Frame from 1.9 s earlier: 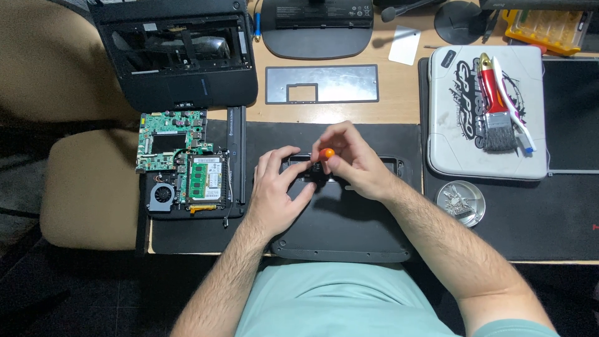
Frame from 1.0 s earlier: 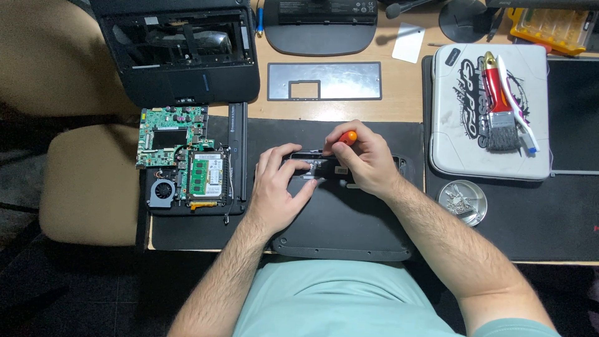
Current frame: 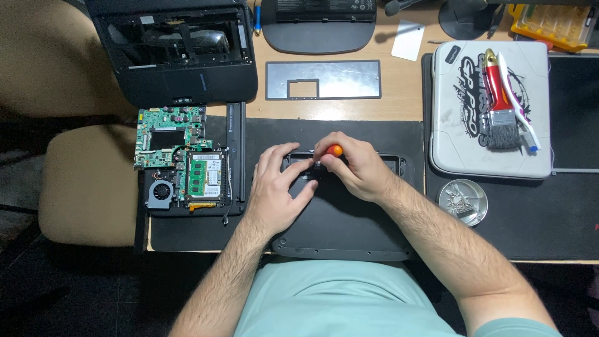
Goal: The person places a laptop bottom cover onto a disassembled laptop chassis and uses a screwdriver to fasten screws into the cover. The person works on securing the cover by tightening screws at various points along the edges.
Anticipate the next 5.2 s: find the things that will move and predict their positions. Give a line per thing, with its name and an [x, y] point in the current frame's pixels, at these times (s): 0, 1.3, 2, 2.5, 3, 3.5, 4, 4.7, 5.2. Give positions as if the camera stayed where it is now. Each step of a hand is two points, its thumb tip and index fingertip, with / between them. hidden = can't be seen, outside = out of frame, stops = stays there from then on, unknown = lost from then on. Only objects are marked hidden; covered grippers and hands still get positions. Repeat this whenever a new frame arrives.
orange-handled screwdriver: [332, 153] [324, 154] [327, 149] [335, 145] [434, 180] [501, 202] [459, 240] [440, 202] [437, 237]
left hand: [314, 183]/[312, 162] [316, 183]/[312, 163] [314, 183]/[312, 163] [310, 178]/[307, 166] [307, 178]/[303, 169] [311, 211]/[308, 190] [306, 214]/[309, 208] [321, 210]/[319, 179] [321, 212]/[318, 179]
right hand: [322, 152]/[317, 153] [329, 150]/[311, 142] [328, 150]/[310, 137] [328, 149]/[317, 140] [416, 186]/[420, 172] [479, 197]/[487, 195] [436, 236]/[423, 229] [421, 205]/[470, 180] [425, 234]/[461, 224]

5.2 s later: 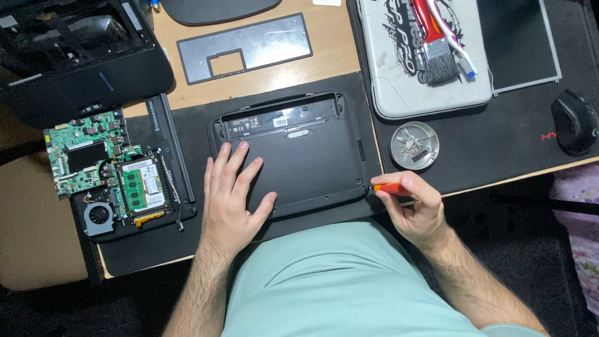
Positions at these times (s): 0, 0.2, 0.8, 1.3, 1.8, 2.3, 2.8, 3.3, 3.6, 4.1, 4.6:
orange-handled screwdriver: [388, 189] [384, 189] [374, 189] [382, 189] [386, 185] stops
right hand: [378, 189]/[406, 171] [371, 189]/[392, 174] [392, 198]/[382, 191] [404, 187]/[378, 184] [408, 179]/[387, 182] [405, 195]/[401, 183] [411, 177]/[380, 174] [403, 186]/[389, 177] [406, 193]/[396, 174] [404, 186]/[384, 185] [401, 193]/[400, 173]

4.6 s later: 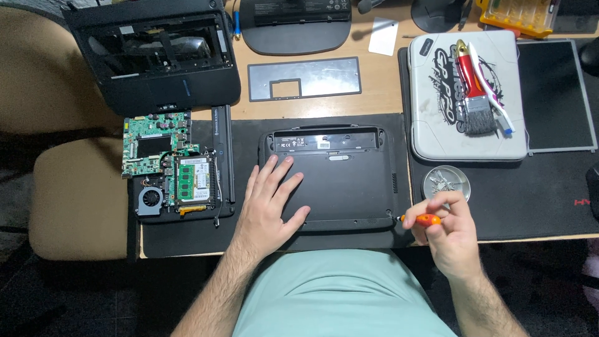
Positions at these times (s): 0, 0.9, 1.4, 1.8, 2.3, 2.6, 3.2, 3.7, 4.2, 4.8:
orange-handled screwdriver: [421, 220] [431, 213] [496, 194] [510, 200] [453, 206] [420, 197] [388, 220] [383, 227] [385, 225] [362, 222]
left hand: [306, 207]/[302, 175] [309, 206]/[303, 175] [308, 207]/[304, 175] [306, 207]/[304, 175] [307, 208]/[303, 176] [309, 207]/[303, 175] [294, 213]/[295, 198] [280, 211]/[282, 207] stops
right hand: [434, 227]/[433, 209] [438, 215]/[440, 202] [486, 187]/[494, 189] [506, 195]/[508, 199] [429, 202]/[431, 208] [400, 195]/[398, 206] [372, 227]/[373, 214] [366, 234]/[369, 223] [370, 232]/[373, 221] [360, 236]/[356, 230]

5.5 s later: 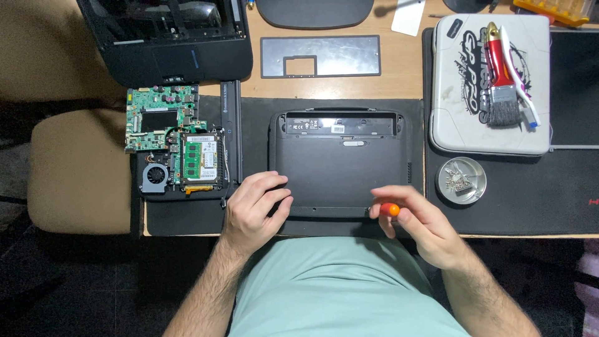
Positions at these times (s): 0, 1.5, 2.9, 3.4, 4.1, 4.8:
orange-handled screwdriver: [387, 210] [391, 209] [391, 203] [430, 194] [521, 193] [294, 197]
left hand: [291, 194]/[290, 192] [290, 194]/[291, 193] [291, 194]/[290, 193] [292, 193]/[291, 192] [280, 191]/[289, 183] [276, 214]/[274, 211]
right hand: [402, 212]/[375, 193] [405, 214]/[382, 189] [391, 216]/[385, 188] [458, 188]/[440, 179] [504, 182]/[506, 186] [293, 201]/[301, 177]

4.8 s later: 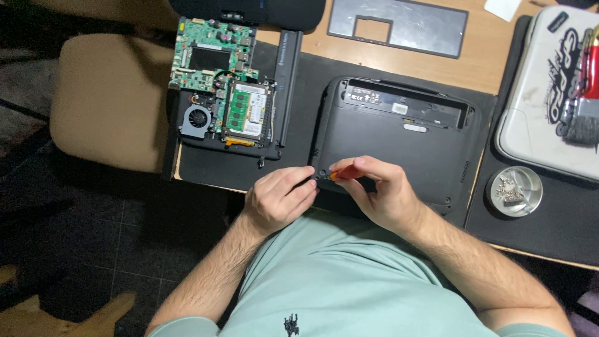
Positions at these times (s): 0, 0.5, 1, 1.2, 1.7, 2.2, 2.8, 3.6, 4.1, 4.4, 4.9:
orange-handled screwdriver: [343, 173] [322, 177] [322, 178] [318, 180] [317, 179] [313, 188] [317, 190] [312, 182] [309, 185] [307, 183] [315, 188]
left hand: [317, 186]/[316, 183] [317, 189]/[311, 184] [316, 185]/[311, 183] [313, 181]/[310, 182] [315, 182]/[308, 187] [310, 180]/[305, 183] [314, 182]/[307, 185] [314, 181]/[305, 185] [311, 182]/[304, 184] [311, 181]/[302, 185] [311, 180]/[307, 186]
right hand: [338, 176]/[358, 154] [323, 185]/[332, 170] [322, 182]/[330, 168] [321, 185]/[320, 171] [317, 185]/[301, 164] [309, 194]/[294, 192] [307, 207]/[307, 186] [308, 185]/[300, 183] [314, 177]/[296, 173] [310, 180]/[291, 182] [304, 202]/[306, 181]

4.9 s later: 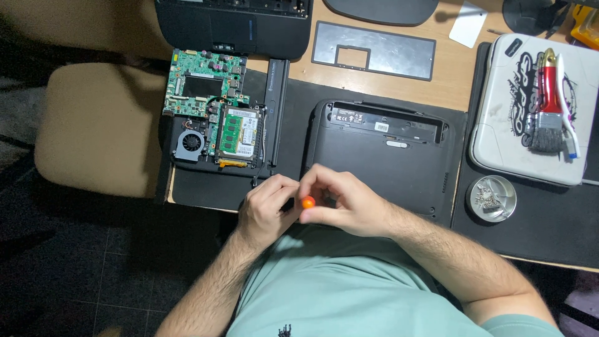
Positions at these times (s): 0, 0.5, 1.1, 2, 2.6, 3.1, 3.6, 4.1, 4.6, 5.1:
orange-handled screwdriver: [308, 202] [309, 182] [463, 194] [577, 223] [493, 169] [517, 191] [503, 184] [480, 158] [440, 120] [435, 122]
left hand: [303, 195]/[300, 201] [308, 195]/[304, 195] [314, 197]/[306, 190] [314, 189]/[310, 191] [351, 162]/[326, 120] [332, 165]/[307, 153] [338, 168]/[304, 140] [333, 165]/[307, 126] [334, 163]/[315, 122] [332, 159]/[320, 122]
right hand: [299, 217]/[299, 196] [314, 182]/[295, 178] [506, 192]/[477, 178] [569, 213]/[568, 213] [478, 169]/[461, 173] [502, 184]/[483, 185] [486, 181]/[474, 185] [459, 157]/[449, 144] [422, 123]/[454, 99] [419, 125]/[448, 101]

